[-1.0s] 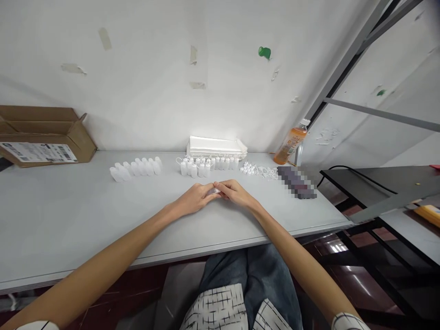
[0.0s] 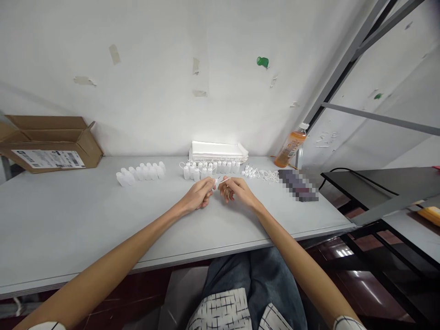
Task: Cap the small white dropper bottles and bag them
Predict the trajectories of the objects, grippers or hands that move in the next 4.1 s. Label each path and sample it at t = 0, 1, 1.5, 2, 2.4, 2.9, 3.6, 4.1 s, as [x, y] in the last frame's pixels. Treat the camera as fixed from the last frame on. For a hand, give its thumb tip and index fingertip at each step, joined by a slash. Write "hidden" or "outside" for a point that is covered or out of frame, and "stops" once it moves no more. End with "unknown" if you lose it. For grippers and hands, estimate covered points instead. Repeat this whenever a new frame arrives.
left hand: [215, 177]/[213, 190] [218, 182]/[215, 186] [219, 185]/[216, 189] [219, 185]/[216, 188] [219, 185]/[217, 189] [218, 188]/[215, 190] [219, 186]/[217, 188] [219, 190]/[219, 184]
right hand: [224, 179]/[220, 190] [227, 178]/[226, 181] [224, 180]/[222, 182] stops

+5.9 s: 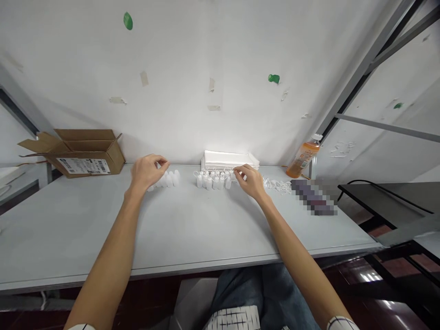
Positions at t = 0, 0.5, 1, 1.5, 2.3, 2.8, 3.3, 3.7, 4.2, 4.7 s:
small white dropper bottle: [151, 182] [154, 180] [157, 177] [220, 192] [225, 201] [226, 198] [226, 198] [228, 198] stops
thin white cap tether: hidden hidden hidden hidden [275, 184] [270, 184] [234, 195] [234, 196] stops
left hand: [168, 162]/[167, 165] [149, 177]/[143, 176] [163, 175]/[161, 174] [227, 191]/[227, 194] [233, 202]/[231, 202] [233, 198]/[230, 201] [229, 194]/[233, 202] [229, 196]/[232, 204] [234, 198]/[238, 202] [235, 200]/[236, 201]
right hand: [237, 172]/[233, 172] [263, 173]/[258, 173] [281, 173]/[277, 172] [277, 185]/[274, 184] [276, 184]/[273, 185] [268, 182]/[266, 183] [235, 196]/[234, 197] [236, 198]/[233, 199] stops

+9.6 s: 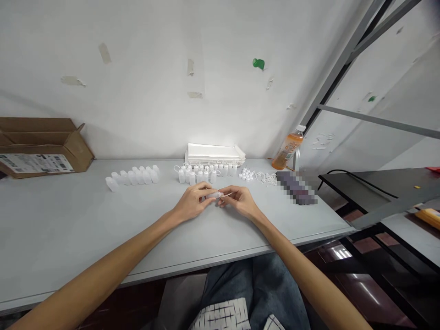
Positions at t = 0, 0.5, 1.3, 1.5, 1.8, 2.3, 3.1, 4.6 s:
thin white cap tether: [224, 195] [218, 199] [223, 191] [222, 190] [218, 188] [215, 187] [220, 189] [216, 193]
left hand: [216, 197]/[221, 193] [214, 197]/[221, 195] [217, 195]/[218, 191] [216, 196]/[214, 191] [213, 194]/[215, 188] [210, 188]/[214, 192] [218, 191]/[212, 196] [218, 196]/[217, 197]
right hand: [220, 197]/[217, 194] [220, 198]/[219, 195] [221, 193]/[219, 187] [221, 194]/[220, 186] [231, 186]/[228, 188] [252, 174]/[249, 174] [244, 184]/[242, 183] [238, 184]/[237, 183]

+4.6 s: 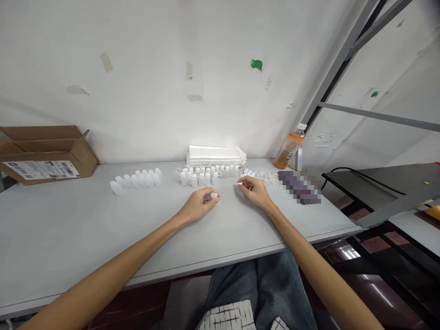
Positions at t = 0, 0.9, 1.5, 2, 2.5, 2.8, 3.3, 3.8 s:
small white nozzle cap: [240, 184] [219, 196] [217, 196] [218, 196] [220, 197] [218, 197] [219, 199] [220, 195]
left hand: [220, 198]/[219, 199] [214, 200]/[220, 196] [214, 199]/[219, 200] [215, 199]/[219, 198] [214, 201]/[220, 199] [215, 200]/[221, 199] [212, 201]/[218, 203] [216, 200]/[222, 191]
right hand: [240, 185]/[239, 185] [219, 197]/[218, 196] [218, 194]/[218, 196] [219, 194]/[218, 197] [217, 199]/[217, 197] [219, 197]/[221, 204] [218, 199]/[217, 202] [221, 196]/[218, 197]

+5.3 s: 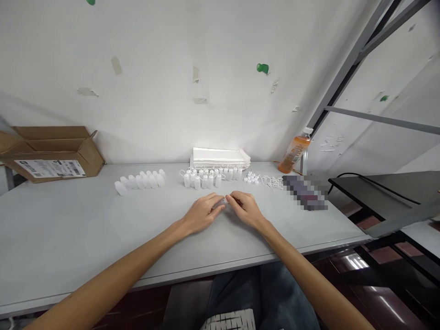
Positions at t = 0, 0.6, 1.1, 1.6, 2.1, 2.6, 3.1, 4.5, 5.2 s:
small white dropper bottle: [221, 203] [220, 204] [220, 203] [219, 201] [215, 195] [213, 194] [215, 197] [219, 202] [219, 206]
small white nozzle cap: [226, 199] [225, 202] [226, 200] [226, 198] [221, 192] [217, 192] [219, 194] [223, 200] [223, 205]
left hand: [225, 206]/[226, 206] [223, 207]/[224, 208] [221, 205]/[225, 201] [220, 204]/[225, 197] [219, 199]/[220, 194] [218, 193]/[220, 193] [219, 196]/[223, 196] [221, 202]/[224, 202] [221, 206]/[223, 206]
right hand: [228, 197]/[235, 208] [226, 198]/[234, 209] [226, 199]/[230, 206] [227, 200]/[227, 201] [235, 191]/[233, 187] [234, 195]/[231, 192] [232, 195]/[230, 197] [229, 199]/[224, 200] [225, 203]/[225, 202]

